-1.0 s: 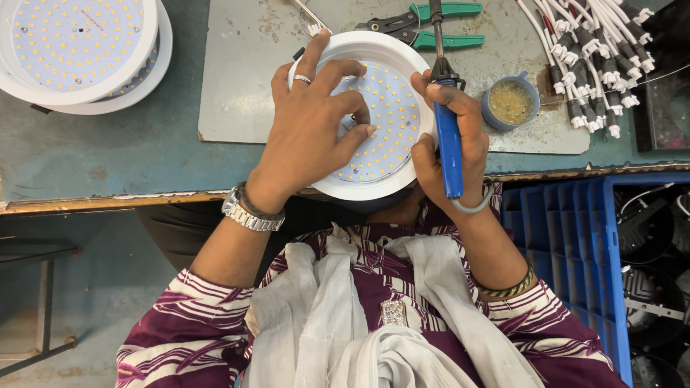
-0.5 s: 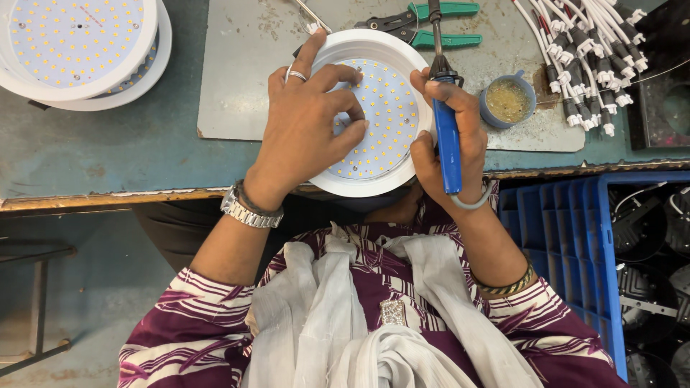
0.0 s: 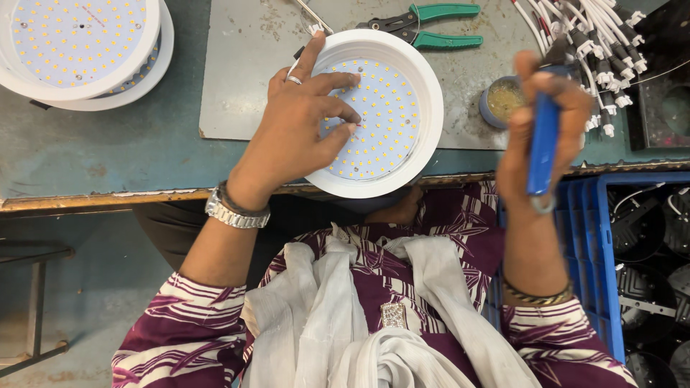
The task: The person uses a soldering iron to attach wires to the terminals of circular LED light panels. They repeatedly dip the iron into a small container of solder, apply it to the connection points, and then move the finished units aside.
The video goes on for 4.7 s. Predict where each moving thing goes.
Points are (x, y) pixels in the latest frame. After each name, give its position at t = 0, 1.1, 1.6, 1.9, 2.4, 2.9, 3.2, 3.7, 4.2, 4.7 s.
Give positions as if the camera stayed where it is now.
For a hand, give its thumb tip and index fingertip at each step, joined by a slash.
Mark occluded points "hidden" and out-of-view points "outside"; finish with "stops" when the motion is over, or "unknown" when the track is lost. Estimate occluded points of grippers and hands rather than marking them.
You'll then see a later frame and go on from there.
blue soldering iron: (547, 113) (556, 93) (609, 96) (536, 118) (487, 112) (483, 108) (483, 107) (503, 107) (660, 81) (617, 114)
small blue cup of solder flux: (502, 102) (505, 103) (522, 105) (461, 129) (427, 134) (422, 132) (420, 129) (436, 122) (556, 88) (514, 99)
round white LED light panel: (362, 113) (366, 114) (374, 117) (395, 132) (401, 133) (403, 132) (403, 133) (404, 130) (400, 132) (398, 134)
left hand: (351, 130)/(352, 128) (355, 127)/(355, 125) (363, 132)/(361, 131) (382, 143)/(377, 142) (392, 140)/(390, 136) (396, 138)/(395, 135) (399, 138)/(395, 135) (397, 139)/(392, 135) (388, 137)/(382, 139) (386, 140)/(376, 140)
right hand: (514, 112)/(536, 77) (483, 123)/(550, 85) (491, 144)/(596, 100) (449, 163)/(529, 100) (429, 168)/(471, 109) (427, 163)/(465, 107) (427, 162)/(464, 106) (441, 158)/(489, 100) (529, 122)/(630, 90) (591, 136)/(639, 92)

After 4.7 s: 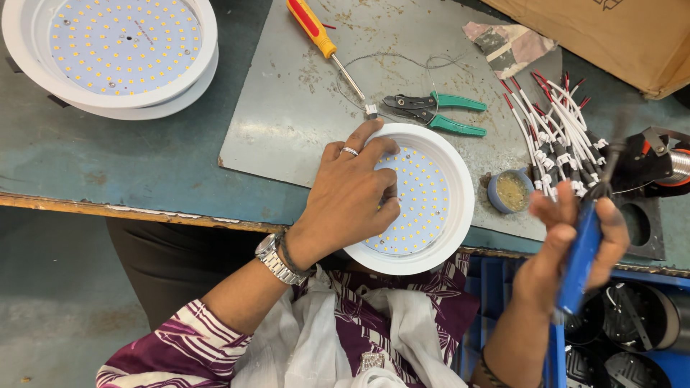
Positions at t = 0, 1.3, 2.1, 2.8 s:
blue soldering iron: (591, 221) (553, 235) (526, 233) (535, 239)
right hand: (570, 236)/(607, 206) (551, 226)/(552, 224) (508, 215)/(502, 210) (521, 219)/(512, 218)

